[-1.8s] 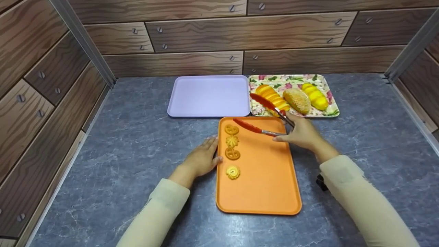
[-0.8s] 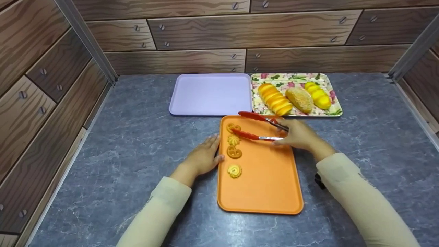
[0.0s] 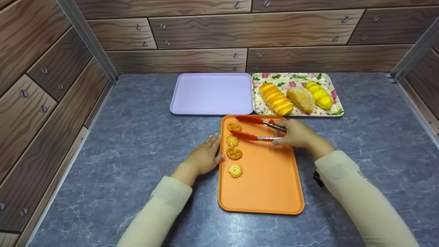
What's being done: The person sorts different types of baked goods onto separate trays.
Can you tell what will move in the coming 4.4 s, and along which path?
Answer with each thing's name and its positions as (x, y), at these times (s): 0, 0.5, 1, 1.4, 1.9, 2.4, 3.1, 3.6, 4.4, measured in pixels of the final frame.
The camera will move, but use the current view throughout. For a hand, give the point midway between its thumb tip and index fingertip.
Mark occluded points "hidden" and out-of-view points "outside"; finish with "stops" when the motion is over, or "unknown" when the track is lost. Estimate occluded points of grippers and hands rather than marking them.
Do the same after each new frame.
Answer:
red-tipped metal tongs: (261, 130) (260, 131) (261, 132) (261, 129) (259, 120) (261, 114) (262, 114) (263, 115) (264, 111)
brown pretzel-shaped cookie: (235, 127) (235, 127) (234, 128) (234, 124) (233, 112) (237, 102) (242, 104) stops
right hand: (275, 136) (275, 137) (274, 137) (275, 136) (273, 127) (275, 121) (275, 128) (276, 129) (277, 120)

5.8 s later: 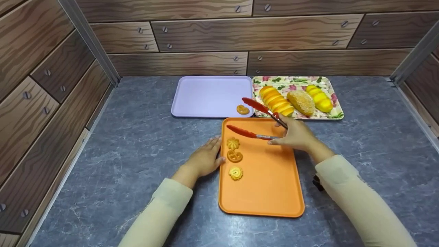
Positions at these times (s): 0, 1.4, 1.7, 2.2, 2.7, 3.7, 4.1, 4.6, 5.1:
red-tipped metal tongs: (264, 125) (260, 143) (259, 144) (259, 144) (259, 144) (259, 139) (259, 136) (255, 120) (248, 113)
golden flower-shaped cookie: (233, 143) (233, 143) (233, 143) (234, 141) (234, 140) (236, 134) (237, 130) (235, 111) (231, 102)
right hand: (277, 132) (273, 149) (274, 148) (274, 147) (274, 147) (275, 144) (273, 141) (268, 128) (260, 121)

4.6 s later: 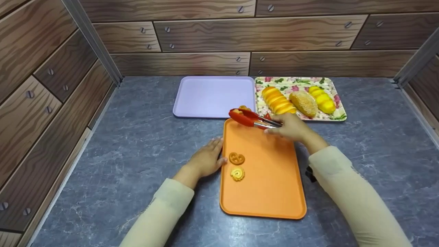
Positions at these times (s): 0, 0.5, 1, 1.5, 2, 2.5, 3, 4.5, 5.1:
red-tipped metal tongs: (257, 121) (250, 113) (245, 116) (242, 117) (243, 117) (245, 116) (250, 111) (270, 135) (269, 152)
golden flower-shaped cookie: (237, 111) (233, 102) (230, 105) (228, 106) (231, 108) stops
right hand: (270, 129) (262, 122) (255, 127) (253, 129) (257, 124) (257, 125) (263, 117) (284, 143) (284, 154)

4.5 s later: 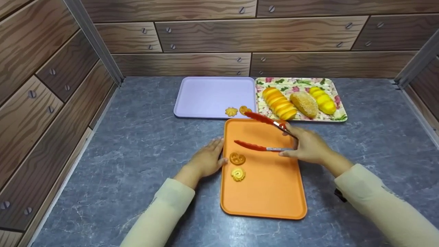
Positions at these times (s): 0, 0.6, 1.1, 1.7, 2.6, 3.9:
red-tipped metal tongs: (270, 136) (269, 152) (268, 155) (266, 155) (266, 154) (259, 111)
brown pretzel-shaped cookie: (237, 158) (237, 158) (237, 158) (237, 158) (238, 155) (235, 102)
right hand: (284, 143) (285, 154) (284, 157) (281, 157) (281, 155) (273, 118)

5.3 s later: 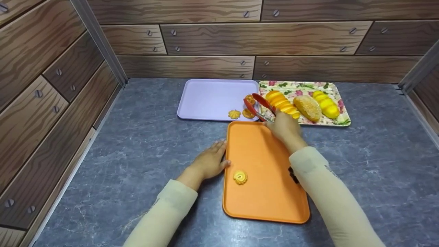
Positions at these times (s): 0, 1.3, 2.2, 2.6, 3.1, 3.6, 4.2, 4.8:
red-tipped metal tongs: (263, 111) (263, 109) (262, 112) (260, 122) (263, 134) (269, 152) (270, 169) (270, 171)
right hand: (274, 122) (276, 118) (276, 120) (274, 128) (277, 139) (284, 154) (285, 168) (287, 170)

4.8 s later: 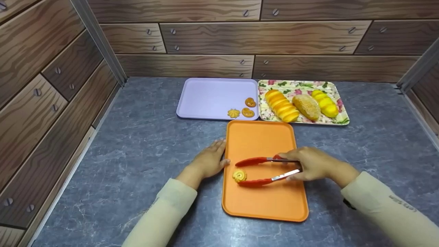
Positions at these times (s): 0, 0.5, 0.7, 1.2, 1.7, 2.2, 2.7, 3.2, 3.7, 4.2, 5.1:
red-tipped metal tongs: (270, 169) (270, 170) (271, 167) (268, 152) (263, 130) (261, 116) (259, 109) (257, 110) (255, 110) (253, 110) (260, 101)
round yellow swirl cookie: (239, 176) (239, 176) (240, 172) (236, 154) (234, 125) (237, 108) (238, 98) (240, 99) (240, 99) (238, 104) (238, 104)
right hand: (286, 169) (286, 169) (287, 168) (284, 154) (279, 135) (276, 123) (272, 117) (268, 122) (266, 120) (264, 122) (272, 110)

